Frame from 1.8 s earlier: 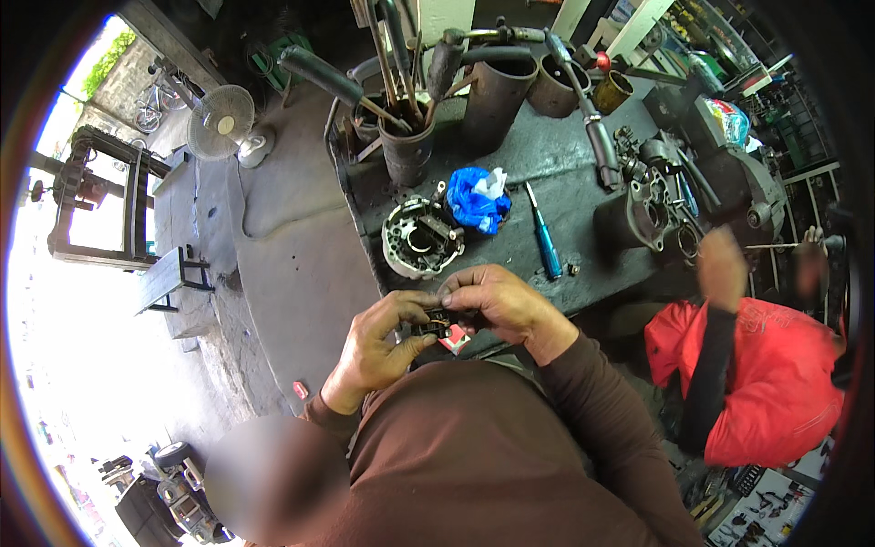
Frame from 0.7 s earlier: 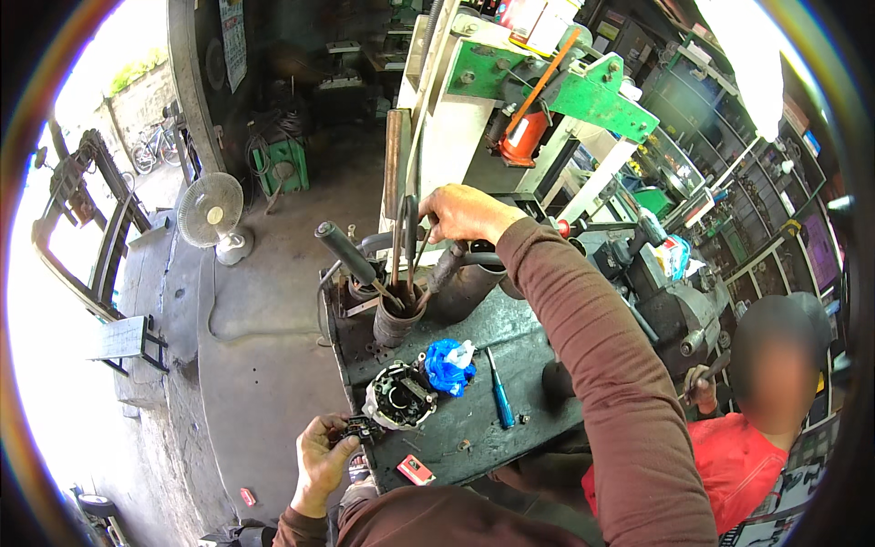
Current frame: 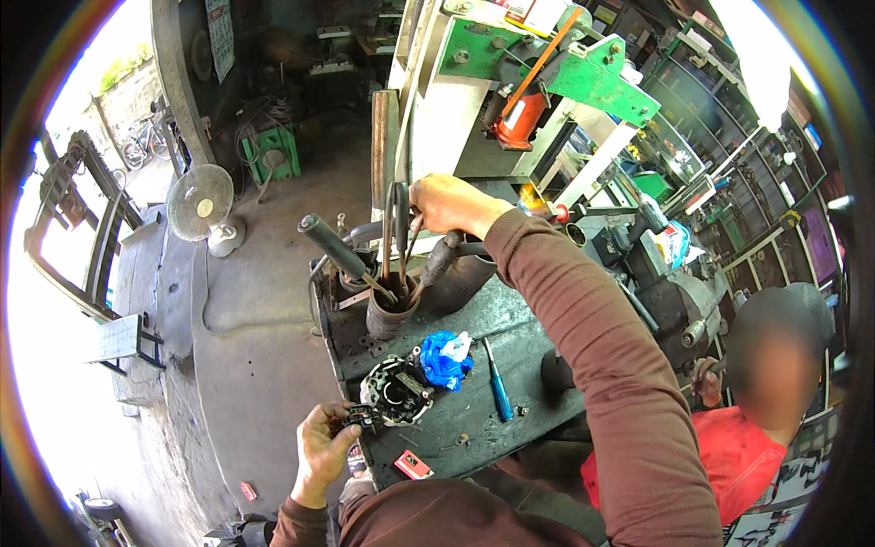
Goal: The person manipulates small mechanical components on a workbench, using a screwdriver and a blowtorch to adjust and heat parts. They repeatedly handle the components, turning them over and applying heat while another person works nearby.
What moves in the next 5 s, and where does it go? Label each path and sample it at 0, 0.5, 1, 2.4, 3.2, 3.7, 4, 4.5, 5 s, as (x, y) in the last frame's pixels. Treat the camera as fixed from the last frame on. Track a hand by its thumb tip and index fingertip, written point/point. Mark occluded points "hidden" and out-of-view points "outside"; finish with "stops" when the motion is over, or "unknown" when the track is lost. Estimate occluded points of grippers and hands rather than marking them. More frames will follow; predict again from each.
small black alternator regulator and brush holder: (360, 416) (340, 416) (338, 416) (377, 446) (369, 428) (409, 439) (449, 455) (443, 466) (427, 482)
thin solder wire: hidden hidden hidden hidden hidden hidden (490, 426) (473, 440) (456, 453)
left hand: (361, 428)/(346, 414) (342, 426)/(329, 412) (333, 429)/(317, 411) (375, 457)/(355, 441) (370, 437)/(348, 428) (406, 451)/(386, 433) (436, 465)/(421, 441) (438, 474)/(426, 451) (405, 485)/(401, 460)
right hand: (423, 219)/(415, 212) (567, 216)/(574, 187) (495, 460)/(497, 451) (579, 330)/(585, 318) (501, 239)/(511, 230) (577, 286)/(574, 286) (491, 439)/(491, 430) (450, 471)/(444, 456) (468, 444)/(467, 440)

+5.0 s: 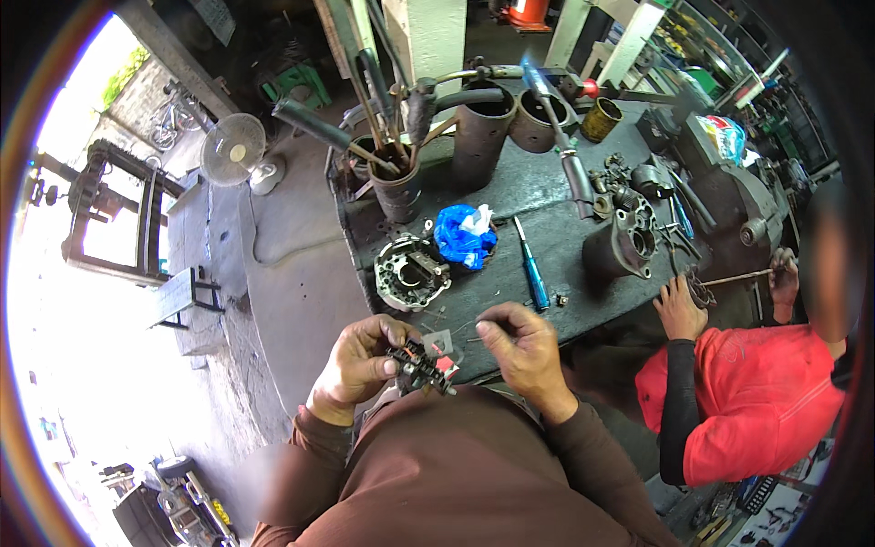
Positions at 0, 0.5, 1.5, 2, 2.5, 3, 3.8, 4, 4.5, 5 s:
small black alternator regulator and brush holder: (422, 365) (423, 331) (403, 349) (425, 358) (404, 348) (413, 355) (403, 323) (396, 333) (391, 337) (389, 311)
thin solder wire: (468, 338) (460, 315) (447, 319) (471, 307) (492, 296) (438, 312) (480, 320) (475, 324) hidden hidden
left hand: (394, 366)/(396, 339) (393, 332)/(400, 315) (377, 344)/(377, 327) (401, 356)/(401, 334) (381, 347)/(384, 329) (389, 350)/(394, 333) (393, 330)/(385, 310) (380, 341)/(374, 321) (375, 345)/(367, 326) (373, 319)/(364, 302)
right hand: (481, 327)/(482, 322) (468, 321)/(468, 319) (461, 336)/(463, 330) (451, 346)/(453, 336) (508, 296)/(507, 298) (449, 309)/(439, 313) (490, 324)/(488, 317) (486, 329)/(487, 317) (514, 270)/(517, 260) (558, 225)/(564, 219)

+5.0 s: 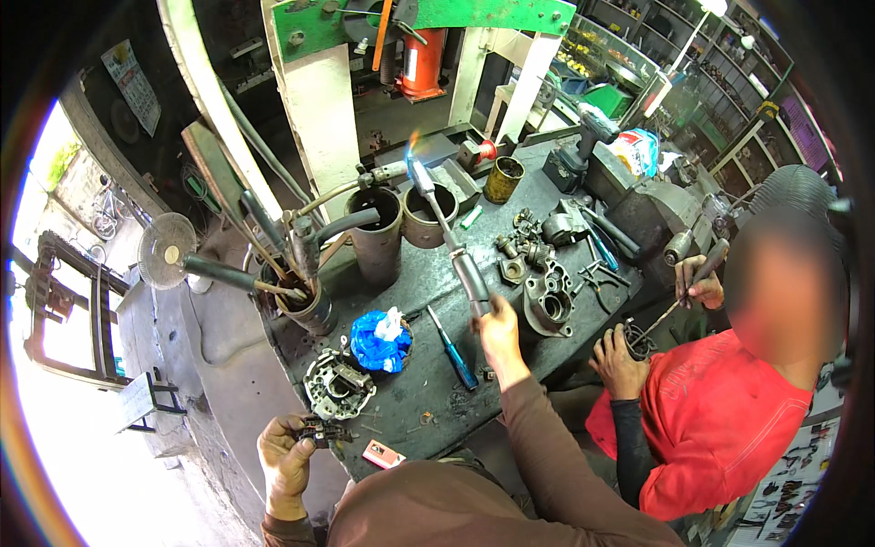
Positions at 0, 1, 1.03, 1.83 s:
small black alternator regulator and brush holder: (323, 431) (296, 443) (296, 443) (258, 489)
grimy yellow tin can: (502, 179) (517, 175) (521, 174) (444, 411)
left hand: (309, 442)/(300, 424) (276, 451)/(265, 439) (276, 451)/(264, 438) (237, 494)/(231, 467)
right hand: (473, 303)/(480, 292) (490, 176)/(531, 170) (492, 177)/(535, 169) (432, 431)/(452, 380)

